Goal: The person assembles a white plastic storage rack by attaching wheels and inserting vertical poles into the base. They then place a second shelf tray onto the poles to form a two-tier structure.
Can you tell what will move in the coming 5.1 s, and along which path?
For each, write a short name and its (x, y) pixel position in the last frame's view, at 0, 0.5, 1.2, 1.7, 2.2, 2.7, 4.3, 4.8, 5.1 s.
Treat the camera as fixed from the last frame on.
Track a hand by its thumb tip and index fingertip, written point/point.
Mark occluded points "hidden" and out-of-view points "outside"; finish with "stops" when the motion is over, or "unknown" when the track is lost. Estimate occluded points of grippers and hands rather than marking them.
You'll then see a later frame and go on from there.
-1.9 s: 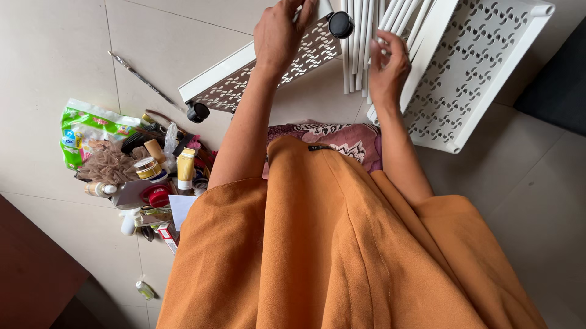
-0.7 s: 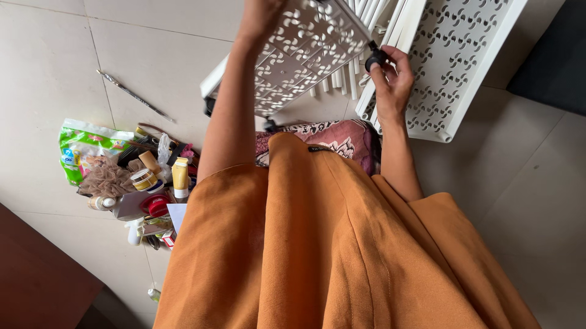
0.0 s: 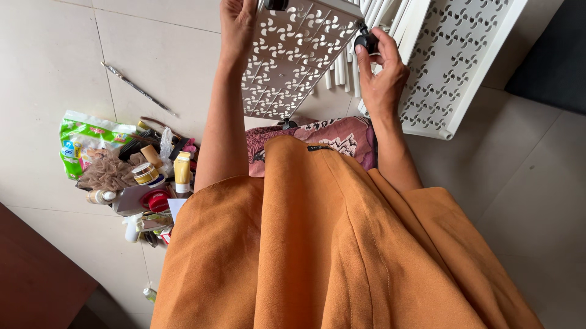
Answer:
white perforated shelf tray: (293, 59) (284, 65) (277, 70) (276, 55) (278, 57) (289, 58) (286, 37) (296, 40) (295, 43)
black caster wheel: (366, 42) (364, 38) (343, 27) (349, 19) (338, 24) (342, 22) hidden outside (352, 2)
black caster wheel: (277, 4) (266, 20) (261, 79) (236, 93) (253, 115) (269, 121) (271, 73) (284, 80) (286, 76)
black caster wheel: (226, 119) (236, 132) (246, 149) (265, 124) (274, 118) (284, 114) (274, 108) (265, 111) (265, 108)
left hand: outside/(262, 9) (239, 2)/(266, 22) (284, 43)/(299, 7) (274, 53)/(305, 2) (299, 47)/(305, 4) (303, 54)/(304, 4) (256, 10)/(257, 9) (265, 32)/(269, 36) (261, 32)/(266, 36)
right hand: (360, 47)/(375, 30) (359, 43)/(368, 24) (330, 31)/(339, 12) (339, 24)/(347, 4) (330, 24)/(338, 1) (333, 22)/(341, 0) (261, 83)/(266, 60) (288, 67)/(281, 85) (277, 76)/(277, 84)

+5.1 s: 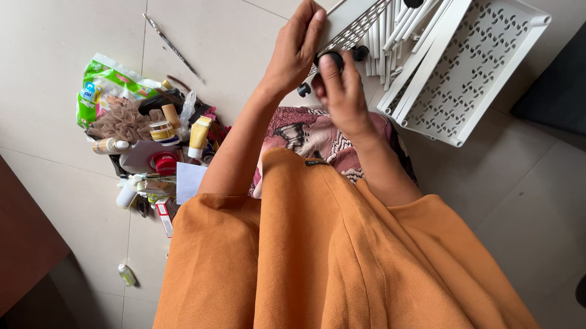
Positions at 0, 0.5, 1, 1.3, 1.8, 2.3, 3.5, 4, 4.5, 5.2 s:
white perforated shelf tray: (348, 32) (334, 24) (294, 28) (293, 34) (287, 34) (293, 31) (279, 26) (283, 24) (270, 28) (296, 37)
black caster wheel: (331, 62) (321, 58) (260, 43) (242, 20) (242, 13) hidden hidden hidden hidden hidden
black caster wheel: (303, 90) (304, 81) (308, 73) (310, 83) (311, 92) (313, 82) (299, 78) (296, 75) hidden hidden
left hand: (320, 13)/(321, 20) (317, 3)/(320, 5) (227, 26)/(231, 12) (210, 13)/(240, 10) (252, 48)/(273, 38) (251, 26)/(258, 20) (249, 33)/(259, 29) (238, 31)/(267, 28) (298, 47)/(296, 45) (237, 74)/(237, 40)
right hand: (324, 60)/(319, 69) (334, 49)/(322, 52) (305, 86)/(318, 60) (306, 89)/(316, 77) (311, 80)/(309, 96) (305, 77)/(309, 90) (355, 1)/(361, 10) (345, 11)/outside (339, 18)/(333, 16) (360, 50)/(362, 50)

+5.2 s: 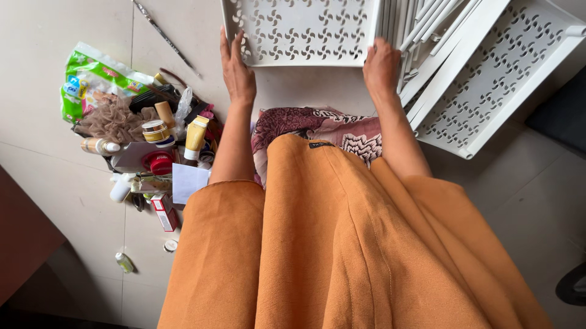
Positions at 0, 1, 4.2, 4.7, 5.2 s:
white perforated shelf tray: (302, 27) (304, 29) (313, 10) (313, 13) (319, 17)
left hand: (237, 65)/(238, 29) (245, 37)/(205, 24) (362, 61)/(364, 58) (360, 63)/(362, 61) (342, 63)/(348, 56)
right hand: (370, 46)/(372, 46) (412, 35)/(418, 36) unknown

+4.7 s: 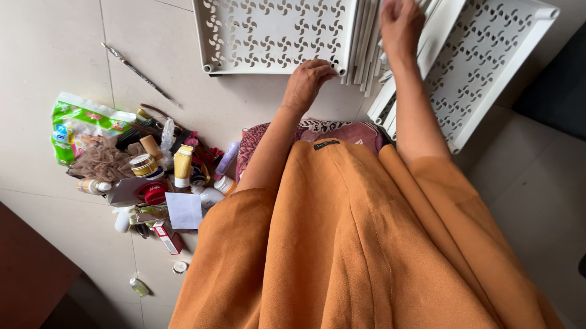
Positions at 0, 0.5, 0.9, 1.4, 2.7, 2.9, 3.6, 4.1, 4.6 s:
white perforated shelf tray: (277, 32) (283, 36) (276, 42) (278, 46) outside (254, 2) (259, 4) outside (249, 2)
white plastic pole: hidden (379, 43) (392, 47) (377, 86) outside outside outside outside outside
left hand: (332, 75)/(334, 73) (313, 79)/(318, 71) (312, 78)/(322, 71) (310, 80)/(323, 71) (251, 59)/(261, 47) (259, 65)/(274, 44) (267, 66)/(280, 45) (245, 41)/(251, 25) (254, 59)/(252, 54)
right hand: (379, 8)/(382, 15) (367, 59)/(370, 64) (361, 65)/(369, 60) (350, 80)/(353, 76) outside outside outside outside (328, 47)/(338, 48)

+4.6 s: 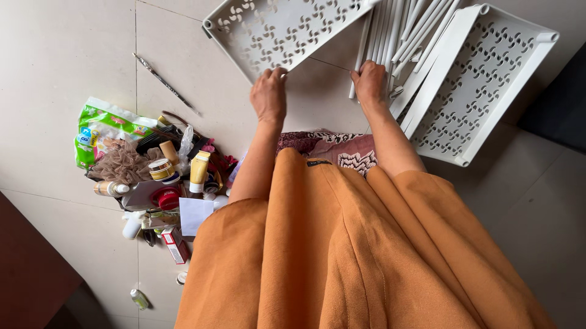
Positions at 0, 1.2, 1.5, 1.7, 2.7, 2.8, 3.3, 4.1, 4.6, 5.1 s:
white perforated shelf tray: (286, 27) (319, 41) (317, 41) (317, 41) (325, 39) (324, 41) (326, 34) (336, 35) stops
white plastic pole: (375, 41) (392, 73) (380, 74) (380, 75) (388, 59) stops
white plastic pole: hidden hidden hidden hidden (358, 87) (360, 78) (377, 56) (362, 60) (331, 45) (316, 53)
left hand: (285, 78)/(284, 74) (320, 77)/(322, 75) (322, 71)/(323, 70) (322, 69)/(324, 68) (301, 68)/(301, 62) (299, 66)/(297, 62) (307, 60)/(306, 59) (294, 55)/(294, 40) (298, 57)/(299, 45) (298, 55)/(299, 43)
right hand: (352, 71)/(361, 73) (356, 72)/(358, 71) (356, 72)/(358, 70) (355, 71)/(357, 68) (358, 74)/(369, 60) (357, 78)/(368, 68) (360, 77)/(367, 75) (325, 64)/(326, 56) (307, 56)/(309, 47) (303, 56)/(303, 49)

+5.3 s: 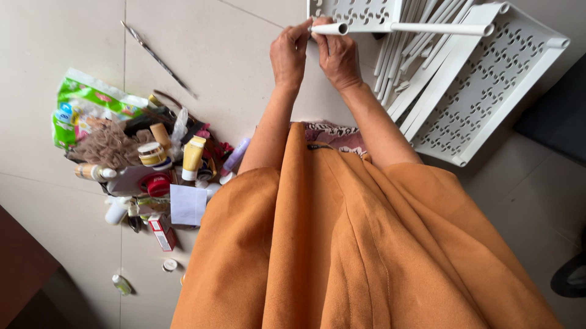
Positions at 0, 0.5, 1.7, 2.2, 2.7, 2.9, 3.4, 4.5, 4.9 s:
white perforated shelf tray: (354, 13) outside outside outside outside outside outside (337, 15) (337, 15)
white plastic pole: hidden hidden hidden hidden outside outside (413, 46) (397, 65) (397, 65)
white plastic pole: (442, 28) (442, 28) (290, 55) (211, 51) outside outside (240, 38) (277, 88) (285, 76)
white plastic pole: (329, 29) (313, 22) outside outside hidden hidden hidden hidden hidden
white perforated shelf tray: (485, 87) (485, 87) (485, 87) (485, 87) (485, 87) (485, 87) (485, 87) (473, 75) (467, 71)
left hand: (307, 30)/(309, 17) (318, 24)/(316, 6) (276, 32)/(271, 21) (219, 25)/(219, 16) outside outside (230, 14)/(231, 8) (237, 26)/(237, 11) (246, 15)/(246, 3)
right hand: (315, 30)/(316, 21) (372, 30)/(382, 25) outside outside outside outside (408, 42)/(410, 44) (415, 93)/(420, 91) (418, 101)/(422, 99)

